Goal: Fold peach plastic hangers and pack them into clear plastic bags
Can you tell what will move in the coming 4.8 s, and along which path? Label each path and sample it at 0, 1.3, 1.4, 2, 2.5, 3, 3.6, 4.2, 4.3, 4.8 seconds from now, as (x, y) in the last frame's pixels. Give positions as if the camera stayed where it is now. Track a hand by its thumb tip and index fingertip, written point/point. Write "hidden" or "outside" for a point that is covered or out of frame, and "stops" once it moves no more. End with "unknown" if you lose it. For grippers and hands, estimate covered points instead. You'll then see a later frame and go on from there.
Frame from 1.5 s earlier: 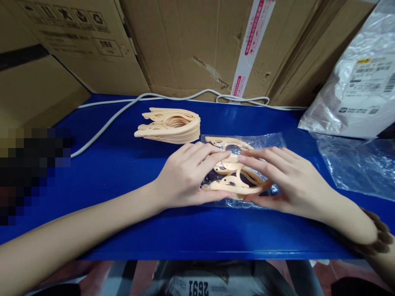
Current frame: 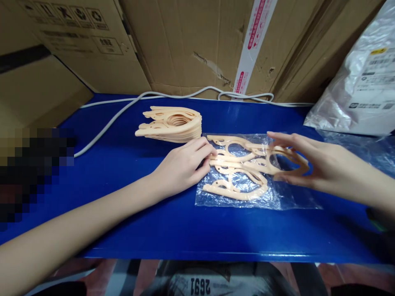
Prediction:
peach folding hanger: (275, 160) (235, 153) (235, 153) (234, 152) stops
peach folding hanger: (170, 120) (170, 120) (170, 120) (170, 120) (170, 120) (170, 120) (170, 120) (170, 120) (175, 120) (178, 119)
left hand: (208, 158)/(214, 158) (211, 161)/(199, 157) (211, 161)/(198, 157) (205, 159)/(199, 157) (205, 157)/(200, 158) (206, 157)/(199, 158) (208, 158)/(195, 166) (190, 122)/(176, 102) (192, 127)/(176, 107) (198, 142)/(175, 109)
right hand: (276, 171)/(266, 133) (258, 163)/(253, 137) (257, 162)/(251, 138) (254, 161)/(250, 139) (254, 159)/(251, 136) (255, 161)/(251, 136) (258, 164)/(250, 139) stops

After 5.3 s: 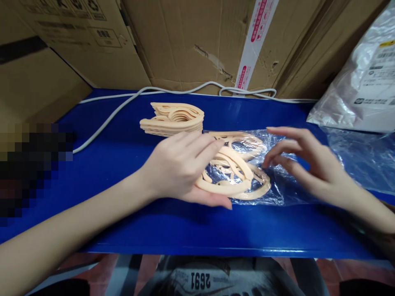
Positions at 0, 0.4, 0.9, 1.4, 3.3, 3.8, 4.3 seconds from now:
peach folding hanger: (221, 171) (232, 178) (244, 169) (245, 169) hidden (310, 155) (284, 165)
clear plastic bag: (254, 167) (254, 167) (254, 167) (254, 167) (254, 167) (249, 166) (247, 165)
left hand: (233, 207)/(219, 146) (249, 218)/(235, 151) (239, 197)/(239, 133) (236, 196)/(237, 138) (221, 206)/(231, 152) (221, 200)/(231, 152) (221, 202)/(229, 151)
right hand: (278, 158)/(261, 131) (255, 191)/(234, 178) (266, 172)/(256, 154) (262, 186)/(253, 145) unknown

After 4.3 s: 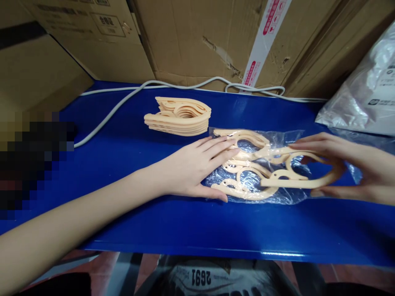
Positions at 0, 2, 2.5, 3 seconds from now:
peach folding hanger: (296, 168) (302, 162) (311, 160) (321, 157)
right hand: (300, 181)/(280, 151) (321, 178)/(298, 138) unknown

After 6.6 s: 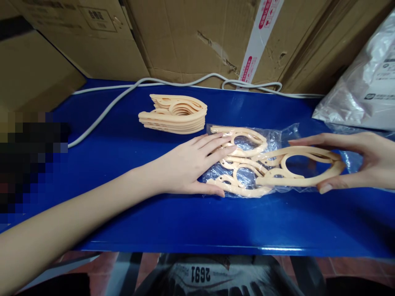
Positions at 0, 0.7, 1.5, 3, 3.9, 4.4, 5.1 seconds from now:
peach folding hanger: (298, 167) (321, 166) (303, 161) (268, 180) (253, 180) stops
clear plastic bag: (253, 162) (253, 163) (257, 165) stops
left hand: (226, 198)/(234, 148) (234, 190)/(238, 145) (235, 172)/(232, 176) (260, 205)/(263, 163) (258, 199)/(264, 165) (257, 196)/(264, 164) (256, 196)/(264, 160)
right hand: (313, 184)/(289, 142) (337, 186)/(313, 137) (320, 172)/(294, 137) (303, 177)/(285, 166) (279, 181)/(277, 171) (273, 161)/(257, 143) (265, 159)/(257, 156)

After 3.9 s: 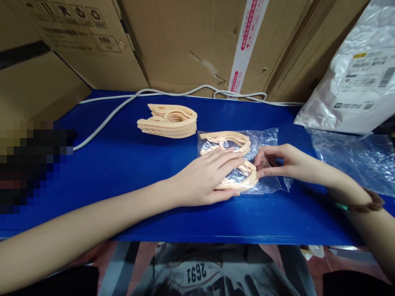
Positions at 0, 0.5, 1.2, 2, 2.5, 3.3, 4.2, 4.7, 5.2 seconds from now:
left hand: (239, 192)/(245, 163) (238, 189)/(245, 162) (237, 189)/(245, 158) (245, 243)/(248, 228) (240, 222)/(242, 215) (239, 209)/(242, 203) (235, 205)/(241, 197) (234, 202)/(236, 198) (234, 199)/(225, 202)
right hand: (257, 175)/(258, 168) (253, 158)/(241, 144) (246, 157)/(242, 156) (248, 155)/(247, 152) (246, 166)/(258, 163) (250, 170)/(257, 168) unknown

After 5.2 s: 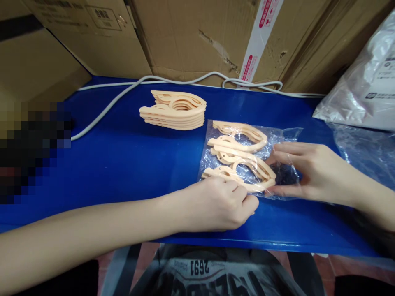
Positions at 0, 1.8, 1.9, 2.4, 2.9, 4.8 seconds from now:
peach folding hanger: (174, 104) (178, 104) (178, 104) (181, 92) (248, 176) hidden
left hand: (249, 202)/(237, 205) (207, 129)/(190, 96) (205, 129)/(191, 99) (206, 112)/(189, 78) (272, 213)/(256, 154) (242, 163)/(249, 117)
right hand: (266, 192)/(266, 171) (274, 167)/(270, 161) (276, 165)/(272, 160) (286, 147)/(280, 142) (269, 204)/(250, 182) unknown

